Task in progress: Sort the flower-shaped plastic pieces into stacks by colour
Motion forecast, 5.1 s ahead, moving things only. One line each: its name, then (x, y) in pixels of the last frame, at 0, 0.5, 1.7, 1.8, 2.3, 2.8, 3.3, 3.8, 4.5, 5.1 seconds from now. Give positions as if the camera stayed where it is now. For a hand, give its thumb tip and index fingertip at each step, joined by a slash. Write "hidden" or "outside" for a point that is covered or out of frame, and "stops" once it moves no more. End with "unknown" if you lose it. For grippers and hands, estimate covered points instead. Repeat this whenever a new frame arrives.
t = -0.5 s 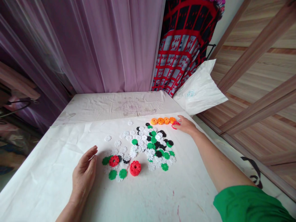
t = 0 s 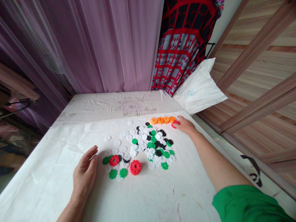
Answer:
red flower piece: (114, 160) (114, 160) (139, 137) (160, 126) (176, 123) stops
stack of red flower pieces: (136, 167) (136, 167) (136, 167) (136, 167) (136, 167) (136, 167) (136, 167) (136, 167) (137, 166) (149, 153)
right hand: (173, 124)/(177, 117) (169, 123)/(172, 116) (140, 141)/(137, 126) (159, 129)/(160, 116) (176, 124)/(178, 113) (176, 128)/(183, 116) (177, 130)/(184, 118) (174, 132)/(177, 121) (137, 171)/(137, 151) (148, 158)/(151, 139)

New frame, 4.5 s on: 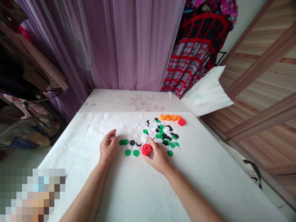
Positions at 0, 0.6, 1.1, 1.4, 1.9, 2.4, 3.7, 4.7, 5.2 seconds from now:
stack of red flower pieces: (147, 150) (158, 141) (180, 128) (177, 126) (176, 125) (176, 125) (176, 122) stops
right hand: (146, 154)/(147, 138) (156, 145)/(160, 130) (177, 131)/(183, 120) (174, 128)/(182, 120) (177, 130)/(181, 124) (180, 133)/(175, 130) (177, 130)/(173, 127) (180, 128)/(179, 124) (181, 130)/(177, 127)

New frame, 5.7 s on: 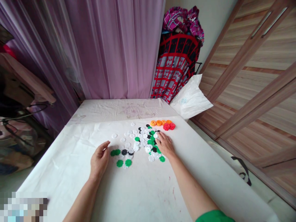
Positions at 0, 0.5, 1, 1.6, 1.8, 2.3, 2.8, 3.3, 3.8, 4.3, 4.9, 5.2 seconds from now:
pile of white, green and black flower pieces: (141, 144) (135, 144) (137, 146) (136, 147) (137, 148) (136, 144) (134, 137) (132, 140) (131, 138) stops
left hand: (107, 148)/(109, 143) (118, 150)/(117, 143) (118, 136)/(116, 130) (134, 130)/(136, 129) (132, 142)/(131, 131) (135, 170)/(130, 146) (129, 148)/(125, 137) (122, 160)/(116, 149) (131, 162)/(128, 149) (101, 144)/(101, 138) (103, 143)/(103, 138) (100, 147)/(100, 142)
right hand: (156, 139)/(156, 133) (134, 142)/(135, 135) (151, 133)/(152, 128) (140, 133)/(138, 128) (138, 130)/(137, 126) (148, 169)/(146, 147) (140, 140)/(138, 136) (146, 152)/(144, 146) (140, 155)/(136, 152) (140, 143)/(139, 139) (139, 142)/(137, 139) (139, 147)/(138, 144)

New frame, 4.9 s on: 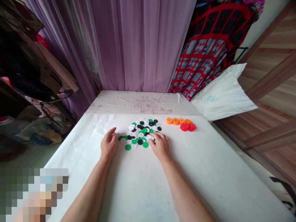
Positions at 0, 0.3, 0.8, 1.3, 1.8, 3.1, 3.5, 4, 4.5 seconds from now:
white flower piece: (150, 138) (153, 142) (142, 155) (142, 155) (142, 155) hidden hidden hidden hidden
white flower piece: hidden hidden hidden (157, 145) (156, 146) (143, 155) stops
right hand: (151, 138)/(150, 135) (151, 143)/(150, 140) (141, 156)/(138, 154) (155, 146)/(152, 144) (154, 146)/(152, 142) (144, 156)/(142, 148) (150, 150)/(147, 146) (149, 139)/(148, 133) (150, 138)/(148, 134)

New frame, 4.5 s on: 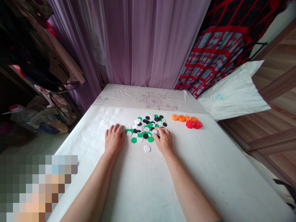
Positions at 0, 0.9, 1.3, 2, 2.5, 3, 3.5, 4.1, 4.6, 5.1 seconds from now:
white flower piece: (155, 131) (147, 147) (147, 148) (147, 147) stops
right hand: (155, 133)/(153, 129) (148, 148)/(146, 149) (148, 149)/(148, 148) (149, 149)/(147, 148) (148, 148)/(147, 147) (148, 147)/(147, 146) (161, 140)/(159, 139) (161, 143)/(163, 141) (159, 142)/(161, 139) (157, 139)/(158, 137)

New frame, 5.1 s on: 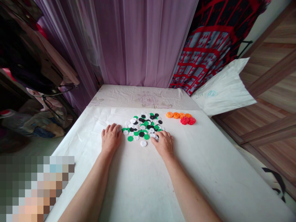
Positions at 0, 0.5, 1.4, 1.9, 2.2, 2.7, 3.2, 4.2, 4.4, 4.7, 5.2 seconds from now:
white flower piece: (153, 135) (144, 141) (143, 142) (143, 142) (143, 142) hidden hidden hidden hidden hidden hidden
white flower piece: hidden hidden (155, 137) (155, 137) (155, 136) (143, 141) (144, 141) (143, 142) (143, 142) (143, 142) hidden
white flower piece: hidden hidden hidden hidden hidden (166, 135) (166, 135) (166, 135) (166, 135) (158, 137) (143, 142)
right hand: (153, 136)/(155, 134) (144, 144)/(145, 141) (162, 139)/(161, 137) (155, 138)/(156, 136) (155, 139)/(155, 137) (144, 143)/(144, 140) (144, 143)/(143, 140) (166, 136)/(167, 132) (166, 136)/(167, 134) (156, 138)/(156, 135) (144, 144)/(143, 139)

